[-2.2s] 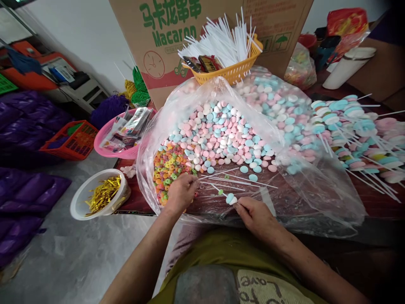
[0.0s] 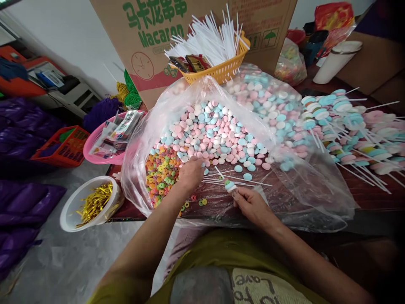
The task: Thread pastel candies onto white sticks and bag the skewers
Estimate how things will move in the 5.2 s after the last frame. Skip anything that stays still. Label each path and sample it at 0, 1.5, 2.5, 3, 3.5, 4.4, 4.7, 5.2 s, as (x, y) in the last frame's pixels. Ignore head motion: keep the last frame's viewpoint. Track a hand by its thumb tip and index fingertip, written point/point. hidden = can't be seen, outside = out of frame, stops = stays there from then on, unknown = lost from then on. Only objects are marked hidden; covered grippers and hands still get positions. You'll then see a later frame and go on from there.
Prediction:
white stick with blue candies and green rings: (230, 186) (227, 196) (218, 203) (227, 195) (231, 212) (218, 212) (217, 211) (221, 211)
blue macaron candy pair: hidden (202, 180) (204, 188) (220, 187) (224, 207) (212, 208) (211, 209) (214, 208)
yellow ring candy: hidden hidden hidden hidden hidden (197, 203) (198, 204) (208, 205)
left hand: (207, 169)/(207, 165) (206, 185)/(201, 178) (204, 194)/(205, 186) (214, 190)/(216, 181) (204, 187)/(203, 189) (192, 201)/(195, 202) (196, 204)/(198, 203) (195, 210)/(197, 210)
right hand: (232, 193)/(238, 206) (231, 202)/(239, 215) (230, 215)/(227, 217) (234, 201)/(235, 210) (244, 218)/(243, 226) (233, 220)/(232, 224) (233, 220)/(230, 222) (235, 220)/(236, 228)

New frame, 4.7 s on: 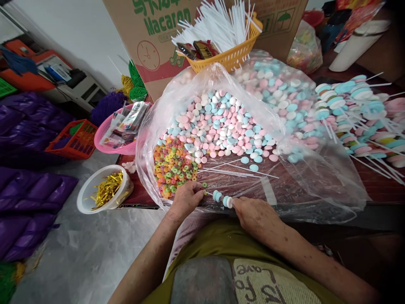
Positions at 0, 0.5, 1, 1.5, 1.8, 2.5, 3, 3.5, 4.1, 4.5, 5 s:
white stick with blue candies and green rings: (223, 199) (226, 200) (225, 207) (233, 208) (234, 208) (255, 163) (227, 143) (244, 152) (245, 150) (240, 184) (235, 183)
blue macaron candy pair: (217, 197) (220, 196) (219, 205) (227, 206) (228, 205) hidden hidden (240, 144) (241, 142) (233, 178) (228, 177)
blue macaron candy pair: hidden hidden hidden hidden hidden hidden (207, 159) (228, 169) (227, 166) (214, 159) (212, 161)
yellow ring candy: (204, 193) (214, 194) (212, 203) (220, 204) (222, 203) hidden hidden hidden hidden hidden hidden
left hand: (202, 192)/(204, 191) (201, 198)/(203, 198) (204, 207)/(209, 205) (209, 204)/(213, 201) (212, 205)/(217, 202) (230, 145)/(230, 144) (211, 159)/(207, 157) (230, 171)/(226, 167) (228, 168)/(224, 161) (216, 166)/(210, 153) (211, 169)/(208, 157)
right hand: (239, 207)/(235, 210) (240, 208)/(241, 216) (246, 216)/(241, 218) (254, 219)/(248, 221) (258, 219)/(250, 221) (257, 171)/(259, 182) (230, 146)/(229, 148) (234, 166)/(233, 163) (242, 175)/(243, 180) (252, 200)/(250, 211) (246, 200)/(252, 213)

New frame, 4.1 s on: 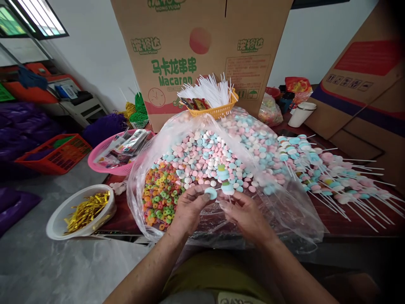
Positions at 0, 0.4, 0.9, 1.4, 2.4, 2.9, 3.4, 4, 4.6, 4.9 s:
white stick with blue candies and green rings: (225, 182) (221, 211) (218, 210) (215, 211) (210, 205) (210, 214) hidden hidden hidden hidden
white skewer stick: hidden hidden hidden hidden hidden hidden hidden (258, 195) (256, 194) (238, 183)
blue macaron candy pair: (223, 175) (216, 205) (212, 203) (210, 205) (208, 201) hidden hidden hidden hidden hidden
blue macaron candy pair: (211, 193) (202, 186) (199, 188) (200, 192) (200, 192) hidden hidden hidden hidden hidden
left hand: (212, 195)/(209, 189) (203, 192)/(198, 181) (199, 195)/(197, 184) (198, 198)/(199, 189) (202, 178)/(202, 184) (206, 184)/(207, 194) (210, 208)/(211, 208) (231, 191)/(232, 194) (228, 193)/(231, 189) (229, 199)/(227, 190)
right hand: (223, 202)/(224, 207) (231, 226)/(230, 238) (226, 226)/(231, 240) (223, 228)/(223, 239) (218, 222)/(219, 232) (218, 233)/(213, 229) (280, 151)/(275, 151) (263, 205)/(256, 203) (245, 199)/(246, 203) (227, 192)/(229, 194)

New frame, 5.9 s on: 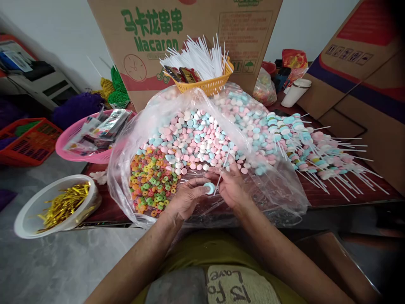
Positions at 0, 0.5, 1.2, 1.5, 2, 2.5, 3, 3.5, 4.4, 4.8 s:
white skewer stick: (221, 174) (229, 197) (213, 170) (212, 186) (211, 188) (218, 191) (205, 205) (204, 209) (204, 205) (208, 164)
blue macaron candy pair: (209, 188) (197, 178) (202, 181) (199, 178) (202, 181) (208, 186) (207, 205) (205, 210) (205, 206) (207, 164)
red ring candy: hidden hidden hidden hidden hidden hidden hidden (185, 199) (198, 201) hidden
left hand: (212, 189)/(209, 183) (201, 182)/(197, 174) (207, 184)/(203, 178) (203, 184)/(200, 174) (203, 188)/(203, 178) (209, 193)/(213, 185) (180, 198)/(182, 198) (185, 204)/(187, 200) (188, 195)/(187, 195) (194, 167)/(195, 165)
right hand: (219, 167)/(218, 158) (228, 200)/(222, 189) (217, 180)/(210, 172) (228, 200)/(215, 187) (224, 201)/(215, 198) (226, 199)/(221, 203) (217, 209)/(218, 218) (217, 218)/(214, 222) (214, 212)/(214, 221) (207, 172)/(209, 176)

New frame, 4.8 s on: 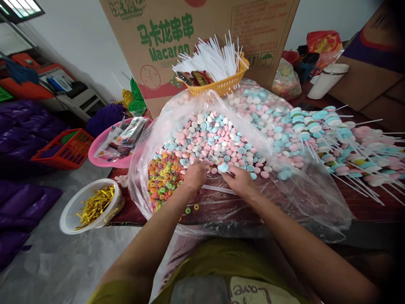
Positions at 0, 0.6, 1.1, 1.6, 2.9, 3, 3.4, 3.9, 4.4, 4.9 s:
white skewer stick: (223, 169) (228, 174) (230, 177) (225, 176) (227, 199) (227, 200) (221, 202) (223, 195) (226, 205) (221, 209)
blue macaron candy pair: (223, 168) (228, 173) (230, 176) (225, 174) (227, 200) (227, 201) (221, 202) (222, 195) (226, 205) (225, 212)
pink macaron candy pair: hidden (219, 182) (221, 184) (216, 183) (207, 181) (208, 182) (209, 186) (216, 186) (217, 196) (216, 205)
left hand: (209, 171)/(210, 170) (222, 184)/(220, 183) (223, 190)/(221, 178) (219, 188)/(216, 180) (209, 186)/(206, 180) (209, 188)/(207, 180) (209, 192)/(209, 184) (216, 194)/(214, 185) (216, 183)/(221, 191) (196, 210)/(199, 212)
right hand: (222, 177)/(225, 181) (223, 177)/(223, 185) (224, 186)/(222, 192) (223, 187)/(224, 190) (236, 210)/(235, 216) (238, 212)/(234, 216) (235, 216)/(227, 215) (231, 202)/(234, 213) (230, 213)/(228, 218) (230, 214)/(237, 224)

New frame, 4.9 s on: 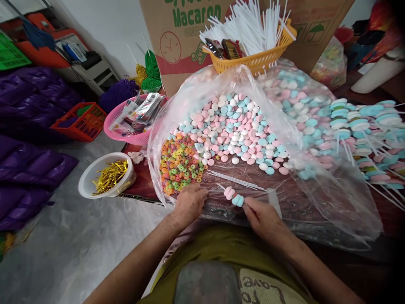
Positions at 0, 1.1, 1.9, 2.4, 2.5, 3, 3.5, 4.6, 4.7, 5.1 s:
white skewer stick: (234, 198) (250, 200) (236, 204) (229, 201) (231, 202) (228, 203) (231, 202) (247, 159) (246, 162) (251, 169)
blue macaron candy pair: (238, 201) (254, 205) (241, 208) (234, 204) (235, 205) (233, 206) (236, 206) (249, 166) (248, 168) (252, 176)
pink macaron candy pair: (229, 193) (245, 194) (231, 200) (225, 196) (226, 197) (223, 198) (225, 198) (245, 153) (245, 155) (250, 162)
pink macaron candy pair: hidden hidden hidden hidden hidden hidden hidden (238, 175) (238, 179) (240, 183)
yellow ring candy: hidden hidden (223, 190) (220, 193) (220, 193) (218, 194) (219, 194) (243, 146) (242, 148) (248, 153)
left hand: (208, 195)/(210, 197) (229, 191)/(226, 192) (224, 195)/(224, 193) (199, 195)/(203, 195) (199, 195)/(202, 196) (208, 188)/(205, 185) (215, 186)/(214, 182) (241, 175)/(240, 174) (244, 178)/(242, 176) (246, 182)/(241, 175)
right hand: (244, 204)/(249, 215) (258, 212)/(260, 222) (252, 219)/(250, 225) (241, 211)/(246, 222) (241, 213)/(247, 225) (243, 215)/(247, 227) (248, 216)/(243, 223) (245, 173)/(249, 183) (245, 177)/(249, 186) (245, 185)/(240, 185)

